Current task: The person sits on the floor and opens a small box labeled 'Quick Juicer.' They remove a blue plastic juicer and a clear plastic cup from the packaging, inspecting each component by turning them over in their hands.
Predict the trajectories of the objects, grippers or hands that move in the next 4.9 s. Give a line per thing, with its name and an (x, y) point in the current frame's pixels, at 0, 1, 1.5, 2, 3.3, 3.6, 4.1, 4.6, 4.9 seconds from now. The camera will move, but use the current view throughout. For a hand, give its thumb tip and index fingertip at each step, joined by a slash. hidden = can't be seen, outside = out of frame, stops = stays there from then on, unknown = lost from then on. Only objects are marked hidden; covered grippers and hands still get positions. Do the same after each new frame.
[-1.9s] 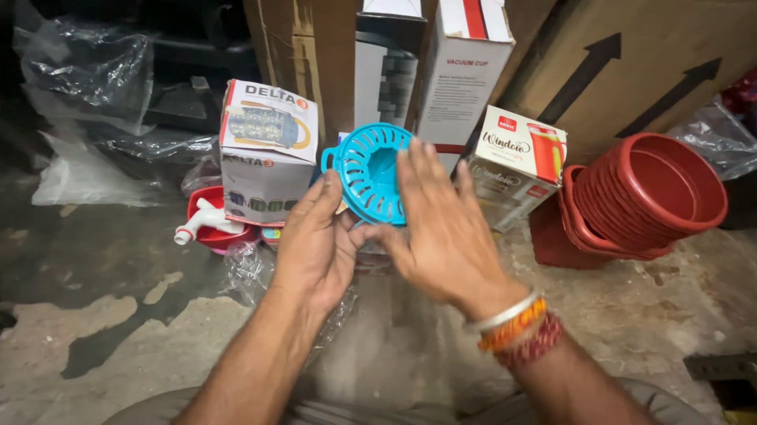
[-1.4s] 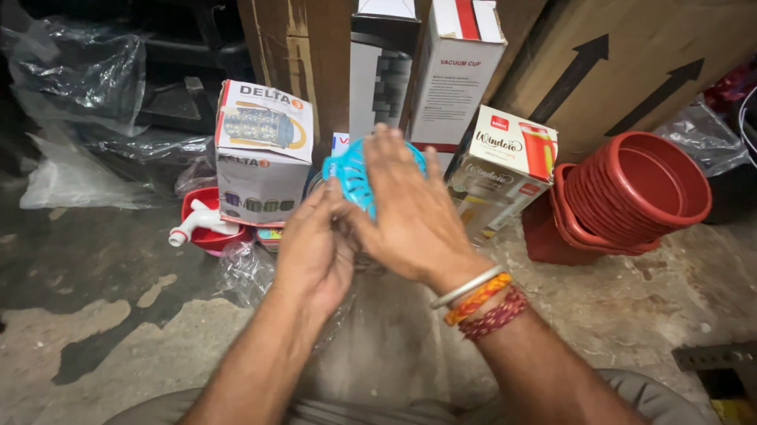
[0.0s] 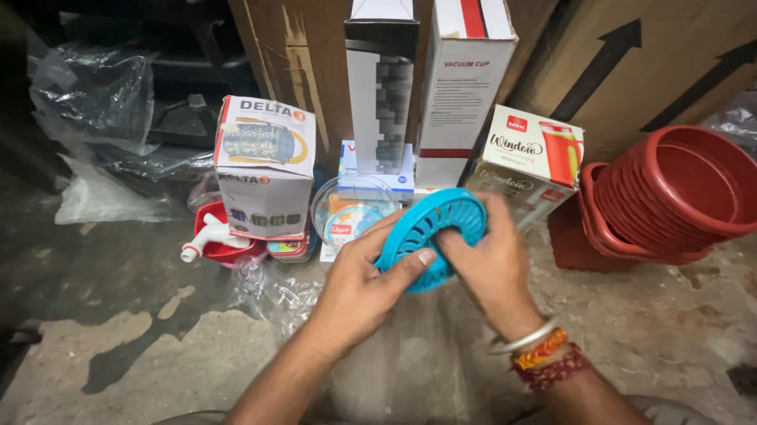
blue plastic juicer top: (433, 238) (446, 247) (441, 248) (422, 239) (424, 236) (410, 227) (405, 236) (410, 225) (399, 220)
left hand: (427, 256)/(430, 224) (449, 275)/(449, 246) (444, 279)/(433, 230) (402, 241)/(412, 223) (380, 225)/(417, 218) (361, 226)/(392, 212) (344, 217)/(383, 211) (378, 229)/(403, 215) (367, 225)/(390, 213)
right hand: (438, 230)/(453, 202) (458, 239)/(479, 196) (456, 237)/(476, 221) (428, 247)/(426, 226) (423, 301)/(412, 270) (439, 275)/(445, 252) (435, 289)/(438, 246) (416, 279)/(418, 254) (420, 269)/(419, 245)

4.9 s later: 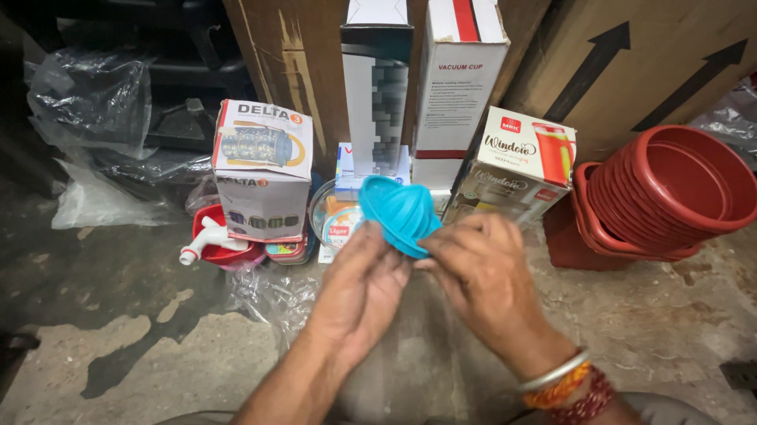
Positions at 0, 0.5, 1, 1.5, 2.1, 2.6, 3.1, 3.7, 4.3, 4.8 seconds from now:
blue plastic juicer top: (402, 216) (419, 222) (418, 239) (420, 246) (424, 248) (432, 235) (427, 246) (430, 245) (436, 238) (432, 236)
left hand: (371, 222)/(394, 210) (381, 230)/(407, 223) (359, 221)/(401, 214) (372, 227)/(407, 224) (391, 235)/(422, 232) (428, 263)/(435, 234) (413, 247)/(434, 236) (418, 250)/(438, 237) (439, 273)/(447, 239) (425, 253)/(441, 230)
right hand: (424, 265)/(423, 241) (407, 280)/(413, 257) (425, 262)/(446, 253) (418, 274)/(432, 212) (447, 240)/(439, 217) (441, 241)/(430, 207) (438, 254)/(427, 219) (430, 266)/(428, 217) (440, 244)/(442, 219) (435, 255)/(440, 211)

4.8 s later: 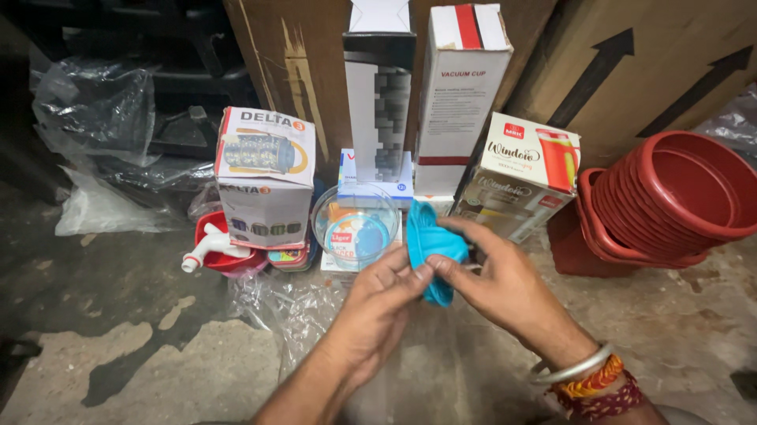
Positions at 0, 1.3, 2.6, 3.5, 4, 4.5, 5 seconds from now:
left hand: (426, 267)/(442, 244) (405, 252)/(435, 251) (412, 259)/(435, 248) (433, 279)/(443, 252) (422, 267)/(438, 253) stops
right hand: (437, 268)/(441, 223) (433, 286)/(438, 235) (431, 284)/(433, 232) (442, 261)/(441, 228) (430, 272)/(432, 228) (433, 279)/(432, 229) (441, 268)/(433, 230)

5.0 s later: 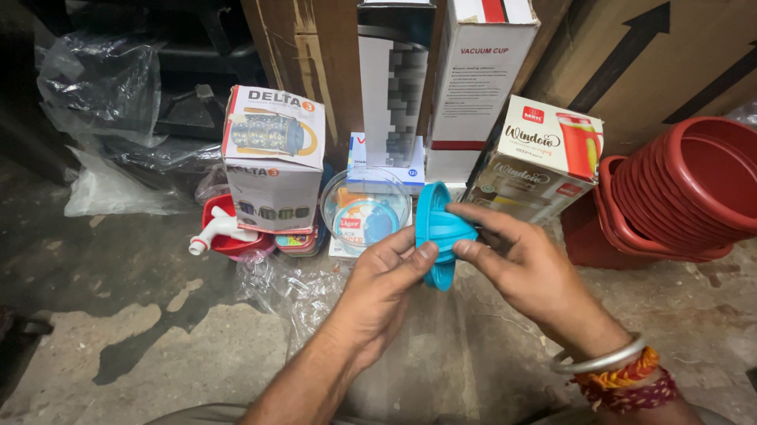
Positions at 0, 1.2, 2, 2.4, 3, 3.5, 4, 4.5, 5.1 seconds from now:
blue plastic juicer top: (441, 234) (441, 242) (456, 243) (451, 244) (453, 268) (449, 262) (445, 251) (446, 268) (447, 269)
left hand: (434, 244)/(452, 232) (430, 243)/(450, 242) (437, 249)/(461, 244) (438, 252)/(458, 240) (438, 264)/(459, 265) (446, 258)/(462, 257) (439, 264)/(446, 243) (451, 294)/(446, 266) (465, 283)/(458, 265)
right hand: (456, 250)/(449, 211) (451, 266)/(444, 217) (457, 264)/(452, 215) (456, 253)/(454, 213) (468, 240)/(461, 222) (476, 231)/(475, 214) (477, 234)/(477, 219) (458, 250)/(448, 227) (464, 248)/(455, 223)

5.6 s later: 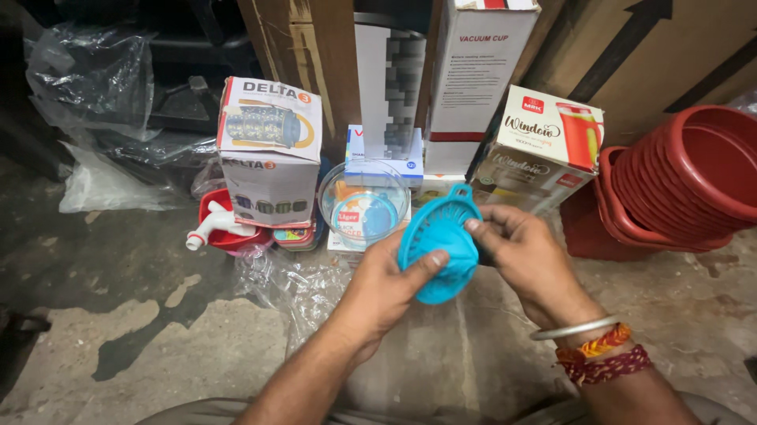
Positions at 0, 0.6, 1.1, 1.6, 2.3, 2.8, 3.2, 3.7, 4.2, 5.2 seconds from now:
blue plastic juicer top: (440, 247) (461, 233) (427, 219) (428, 221) (432, 214) (422, 220) (423, 224) (405, 224) (388, 231) (420, 227)
left hand: (444, 258)/(444, 228) (450, 270)/(426, 204) (417, 234)/(439, 228) (409, 224)/(435, 229) (402, 217)/(419, 227) (413, 218)/(428, 213) (398, 221)/(426, 216) (371, 216)/(425, 218) (372, 210)/(410, 206) (398, 213)/(431, 214)
right hand: (468, 221)/(459, 216) (487, 202)/(469, 199) (416, 277)/(437, 184) (418, 289)/(441, 182) (421, 281)/(463, 173) (413, 278)/(444, 180) (397, 285)/(426, 207) (344, 354)/(359, 235) (367, 310)/(400, 207) (429, 266)/(446, 185)

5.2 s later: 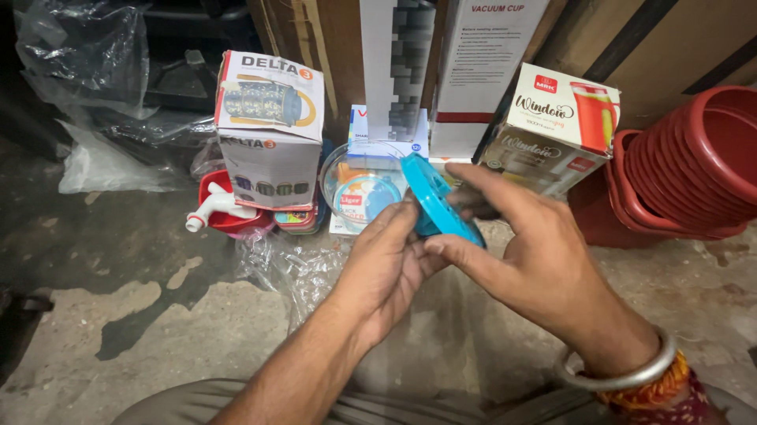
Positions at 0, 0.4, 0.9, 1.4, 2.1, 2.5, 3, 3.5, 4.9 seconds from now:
blue plastic juicer top: (439, 204) (497, 198) (458, 233) (450, 235) (447, 241) stops
clear plastic cup with blue base: (367, 188) (373, 187) (369, 188) (367, 188) (409, 191) (434, 188) (416, 193) (423, 193) (430, 189)
left hand: (407, 194)/(441, 196) (355, 162)/(360, 169) (381, 202)/(353, 182) (378, 231)/(353, 200) (386, 240)/(400, 218) (404, 207)/(366, 161) (348, 185)/(405, 196) (367, 184)/(409, 196) (386, 194)/(427, 205)
right hand: (439, 250)/(459, 164) (498, 197)/(524, 151) (481, 225)/(493, 209) (470, 236)/(479, 224) (417, 261)/(420, 207) (426, 226)/(419, 214) (408, 278)/(380, 231) (396, 266)/(386, 230) (417, 263)/(389, 225)

